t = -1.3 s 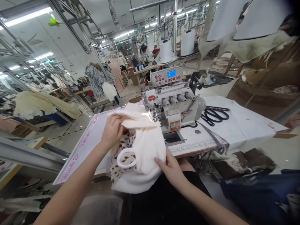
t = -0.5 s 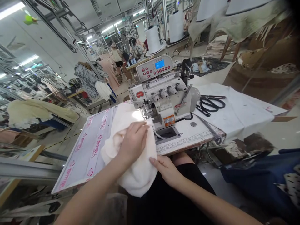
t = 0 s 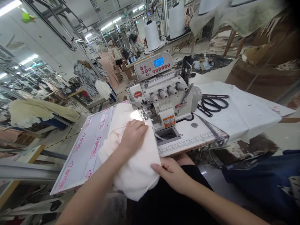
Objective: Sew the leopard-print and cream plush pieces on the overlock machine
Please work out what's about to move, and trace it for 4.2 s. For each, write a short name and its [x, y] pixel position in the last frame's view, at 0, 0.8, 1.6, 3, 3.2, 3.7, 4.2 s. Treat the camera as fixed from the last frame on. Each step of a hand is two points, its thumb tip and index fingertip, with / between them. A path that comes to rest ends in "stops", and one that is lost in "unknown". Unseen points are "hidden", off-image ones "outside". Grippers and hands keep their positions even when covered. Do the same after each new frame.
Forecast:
cream and leopard-print plush panel: [134, 156] [130, 156] [134, 145] [120, 167] [128, 168] [130, 175] [130, 181]
left hand: [147, 129]/[148, 129] [143, 136]/[147, 131] [130, 125]/[132, 122] outside outside outside outside
right hand: [152, 166]/[159, 175] [153, 159]/[155, 165] [150, 146]/[151, 144] outside/[125, 211] outside outside outside

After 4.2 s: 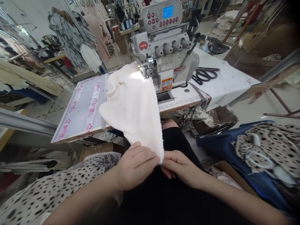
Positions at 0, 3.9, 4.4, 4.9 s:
cream and leopard-print plush panel: [135, 111] [119, 80] [114, 68] [117, 77]
right hand: [159, 160]/[169, 176] [161, 102]/[154, 107] [154, 89]/[149, 91] [152, 83]/[147, 82]

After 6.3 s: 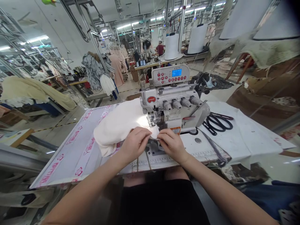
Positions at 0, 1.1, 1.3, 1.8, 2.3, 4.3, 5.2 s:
cream and leopard-print plush panel: [121, 124] [122, 125] [121, 124] [117, 122] hidden outside outside
left hand: [148, 137]/[152, 135] [150, 139]/[154, 136] [148, 139]/[153, 135] [146, 126]/[148, 128] unknown
right hand: [160, 138]/[156, 138] [159, 138]/[157, 140] [159, 139]/[157, 142] [158, 134]/[156, 133] [168, 148]/[166, 148] [79, 167]/[82, 162] [58, 123]/[72, 119]

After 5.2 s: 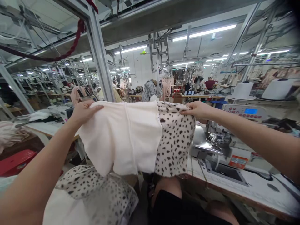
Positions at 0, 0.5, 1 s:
cream and leopard-print plush panel: [136, 137] [105, 135] outside
left hand: [102, 107]/[97, 109] [21, 124]/[2, 129] outside
right hand: [180, 114]/[182, 115] [157, 107]/[163, 111] [110, 131]/[117, 134]

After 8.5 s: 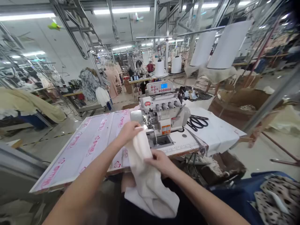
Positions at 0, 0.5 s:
plain cream plush piece: [148, 178] [146, 165]

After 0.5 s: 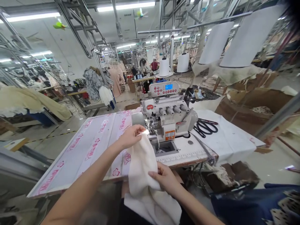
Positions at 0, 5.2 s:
plain cream plush piece: [146, 178] [141, 136]

